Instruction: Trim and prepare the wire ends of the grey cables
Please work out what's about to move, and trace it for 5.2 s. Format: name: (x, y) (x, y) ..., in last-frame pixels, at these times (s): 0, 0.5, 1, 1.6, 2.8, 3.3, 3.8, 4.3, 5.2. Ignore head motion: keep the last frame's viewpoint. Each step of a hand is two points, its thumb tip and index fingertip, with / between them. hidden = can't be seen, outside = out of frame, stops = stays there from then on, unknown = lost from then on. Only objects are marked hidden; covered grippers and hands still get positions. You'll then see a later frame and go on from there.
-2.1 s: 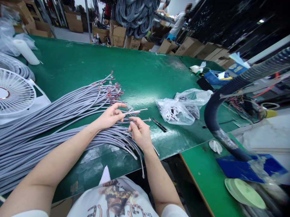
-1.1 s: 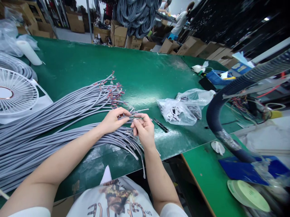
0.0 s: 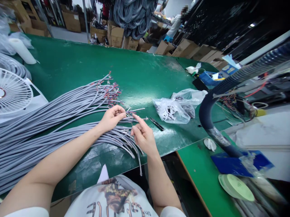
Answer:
grey cable with stripped wire end: (124, 116) (125, 118) (125, 118) (125, 119) (118, 115) (119, 113) (121, 116) stops
thin black pick tool: hidden hidden hidden (137, 134) (137, 122) (143, 130) hidden hidden hidden
left hand: (127, 114)/(124, 114) (129, 119)/(127, 120) (130, 118)/(127, 118) (129, 119)/(126, 121) (119, 110)/(116, 109) (123, 113)/(120, 115) (122, 118)/(122, 120) (122, 118)/(122, 121) (121, 117)/(120, 122)
right hand: (134, 126)/(132, 114) (136, 122)/(133, 112) (132, 126)/(130, 114) (134, 119)/(133, 110) (130, 114)/(130, 115) (142, 111)/(137, 108) (136, 117)/(128, 116) (132, 117)/(126, 117) (132, 118)/(125, 117)

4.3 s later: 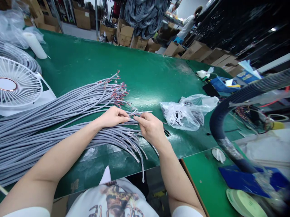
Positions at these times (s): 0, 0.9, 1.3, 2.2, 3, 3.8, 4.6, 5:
grey cable with stripped wire end: (128, 118) (128, 117) (128, 117) (128, 115) (124, 107) (126, 109) (129, 116) (121, 106)
thin black pick tool: hidden hidden hidden hidden hidden hidden (144, 112) (150, 116)
left hand: (129, 120)/(128, 123) (128, 119)/(126, 124) (129, 119)/(127, 122) (127, 113)/(132, 113) (125, 107)/(124, 99) (127, 110)/(126, 99) (131, 118)/(131, 117) (122, 103)/(120, 104)
right hand: (140, 120)/(133, 118) (140, 120)/(132, 119) (139, 120)/(131, 118) (140, 122)/(133, 123) (130, 109)/(129, 110) (139, 112)/(141, 100) (134, 115)/(140, 119) (141, 108)/(139, 105)

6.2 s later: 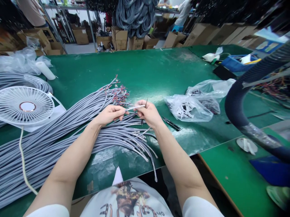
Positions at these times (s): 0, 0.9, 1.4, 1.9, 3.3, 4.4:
grey cable with stripped wire end: (126, 110) (128, 115) (129, 116) (129, 116) (128, 115) (120, 105)
left hand: (127, 111)/(127, 116) (128, 116)/(131, 115) (129, 117)/(131, 115) (129, 117)/(131, 115) (129, 117)/(130, 114) (120, 104)/(118, 105)
right hand: (134, 104)/(135, 106) (137, 117)/(135, 113) (141, 115)/(133, 113) (139, 115)/(132, 114) (135, 113)/(129, 112) (132, 110)/(130, 110)

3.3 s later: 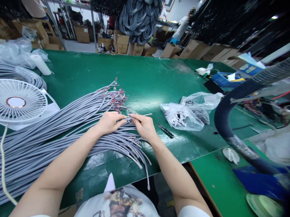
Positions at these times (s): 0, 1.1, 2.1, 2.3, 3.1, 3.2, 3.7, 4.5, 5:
grey cable with stripped wire end: (126, 119) (119, 109) (121, 109) (120, 107) (126, 119) stops
left hand: (126, 122)/(127, 119) (119, 108)/(117, 109) (122, 112)/(121, 108) (122, 110)/(121, 107) (127, 120)/(128, 121) (127, 120)/(128, 121) (127, 120)/(128, 123) (127, 120)/(126, 125) (126, 121)/(126, 126)
right hand: (133, 118)/(127, 117) (130, 115)/(128, 114) (123, 113)/(124, 120) (123, 117)/(126, 124) (138, 121)/(130, 120) (138, 120)/(130, 120) (136, 121)/(128, 120) (135, 121)/(128, 120) (133, 121)/(126, 120)

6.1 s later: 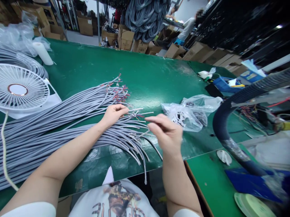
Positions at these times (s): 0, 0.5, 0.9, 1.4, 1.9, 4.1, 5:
grey cable with stripped wire end: (128, 110) (125, 110) (120, 106) (123, 112) (132, 117) (144, 124) (141, 120)
black thread snips: (167, 131) (167, 131) (167, 131) (168, 129) (168, 128) (174, 131) (157, 127)
left hand: (130, 111)/(128, 113) (127, 107)/(124, 108) (119, 100)/(118, 103) (120, 101)/(118, 104) (134, 116)/(133, 112) (150, 126)/(140, 123) (143, 120)/(140, 122)
right hand: (148, 123)/(145, 119) (126, 113)/(125, 115) (129, 116)/(131, 123) (157, 120)/(157, 125) (167, 127)/(164, 124) (150, 126)/(151, 122) (147, 127)/(142, 127)

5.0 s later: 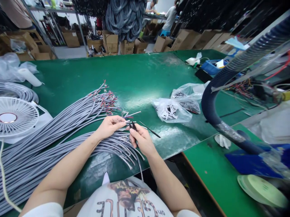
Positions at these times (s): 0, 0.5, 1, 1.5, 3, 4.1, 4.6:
grey cable with stripped wire end: (125, 123) (126, 122) (127, 125) (123, 128) (119, 118) (116, 117) (116, 124)
black thread snips: (133, 128) (134, 129) (138, 126) hidden (135, 114) (138, 113) (137, 107)
left hand: (126, 124)/(125, 125) (126, 123)/(126, 124) (127, 127)/(126, 129) (125, 132)/(126, 134) (119, 120)/(120, 119) (115, 119)/(116, 112) (116, 125)/(114, 124)
right hand: (130, 129)/(127, 130) (129, 128)/(128, 129) (135, 127)/(131, 125) (133, 131)/(131, 132) (123, 119)/(126, 121) (130, 113)/(131, 117) (126, 112)/(127, 116)

